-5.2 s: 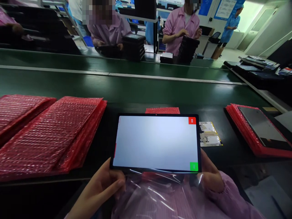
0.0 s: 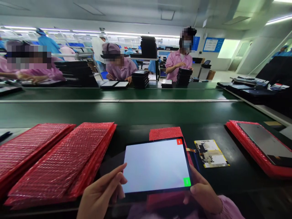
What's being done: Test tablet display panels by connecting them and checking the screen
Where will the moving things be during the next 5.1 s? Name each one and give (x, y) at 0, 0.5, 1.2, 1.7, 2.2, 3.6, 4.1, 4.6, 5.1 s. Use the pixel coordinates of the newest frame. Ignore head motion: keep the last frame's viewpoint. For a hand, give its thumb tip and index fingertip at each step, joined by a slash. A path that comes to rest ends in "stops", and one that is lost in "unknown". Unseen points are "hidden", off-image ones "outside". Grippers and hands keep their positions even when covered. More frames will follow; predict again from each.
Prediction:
tablet display panel: (155, 166) (154, 169) (158, 170) (162, 168) (161, 169) (174, 158) (173, 161) stops
clear protective film: (148, 176) (147, 172) (158, 173) hidden hidden hidden hidden hidden hidden
orange flex cable: (191, 150) (191, 150) (191, 150) (191, 150) (191, 150) (191, 150) (175, 147) (176, 144) (178, 146)
blue pry tool: (196, 160) (196, 160) (196, 160) (196, 160) (196, 160) (196, 160) (196, 160) (196, 157) (193, 173)
left hand: (122, 176)/(125, 166) (125, 169)/(126, 159) (131, 163)/(128, 154) (132, 161)/(135, 159) (132, 161)/(134, 159) (162, 191)/(158, 164) (173, 161)/(171, 153) (168, 157)/(171, 146) (162, 148)/(167, 143)
right hand: (191, 194)/(185, 164) (190, 197)/(183, 165) (195, 200)/(187, 169) (162, 181)/(149, 182) (208, 146)/(204, 144) (189, 175)/(176, 170) (171, 190)/(169, 181) (196, 161)/(199, 148) (183, 168)/(186, 172)

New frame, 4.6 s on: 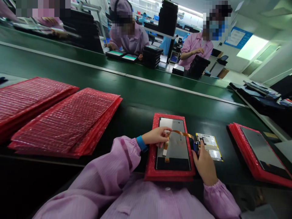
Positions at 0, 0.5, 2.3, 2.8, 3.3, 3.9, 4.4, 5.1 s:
tablet display panel: (263, 151) (263, 151) (263, 151) (263, 151) (263, 151) (263, 151) (263, 151) (200, 137)
orange flex cable: (178, 132) (180, 134) hidden (226, 149) stops
blue pry tool: (195, 147) (195, 160) (199, 158) stops
red bubble wrap bag: (68, 120) (68, 120) (68, 120) (78, 111) (87, 103) (161, 149) (196, 161) (170, 146)
left hand: (169, 141)/(173, 132) (164, 132)/(170, 128) (152, 128)/(155, 120) unknown
right hand: (195, 150)/(199, 140) (185, 154)/(186, 158) unknown

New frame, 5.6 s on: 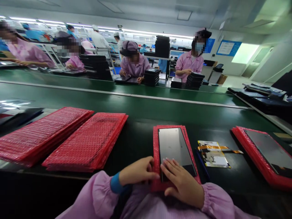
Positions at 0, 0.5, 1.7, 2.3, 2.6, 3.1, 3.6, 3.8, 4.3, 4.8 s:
orange flex cable: (219, 148) (212, 141) (202, 151) (176, 151) (186, 145) (177, 147) stops
red bubble wrap bag: (156, 149) (157, 142) stops
left hand: (159, 178)/(157, 168) (159, 144)/(160, 138) (162, 154)/(165, 152) (174, 163)/(176, 159) (173, 172)/(174, 157) (168, 183)/(174, 176) (168, 180)/(174, 177) (168, 181)/(174, 178) (166, 179)/(174, 176) (167, 179)/(175, 169)
right hand: (167, 185)/(163, 164) (214, 147)/(212, 144) (192, 152)/(188, 150) (177, 168)/(176, 169) (176, 161)/(175, 160) (174, 163)/(173, 163) (174, 164)/(173, 165) stops

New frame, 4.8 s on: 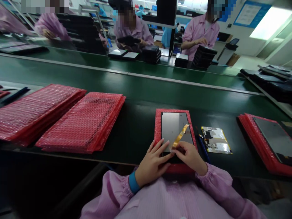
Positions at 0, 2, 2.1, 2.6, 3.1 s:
tablet display panel: (177, 133) (172, 146) (169, 148) (166, 145) (165, 154)
orange flex cable: (181, 135) hidden hidden hidden (194, 137)
left hand: (167, 163)/(175, 154) (160, 171)/(166, 176) (158, 171)/(164, 179) (152, 171)/(160, 178) (127, 132)/(136, 132)
right hand: (174, 150)/(173, 151) (208, 154)/(204, 140) (208, 174)/(193, 159) (205, 163)/(197, 146) (200, 175)/(194, 151)

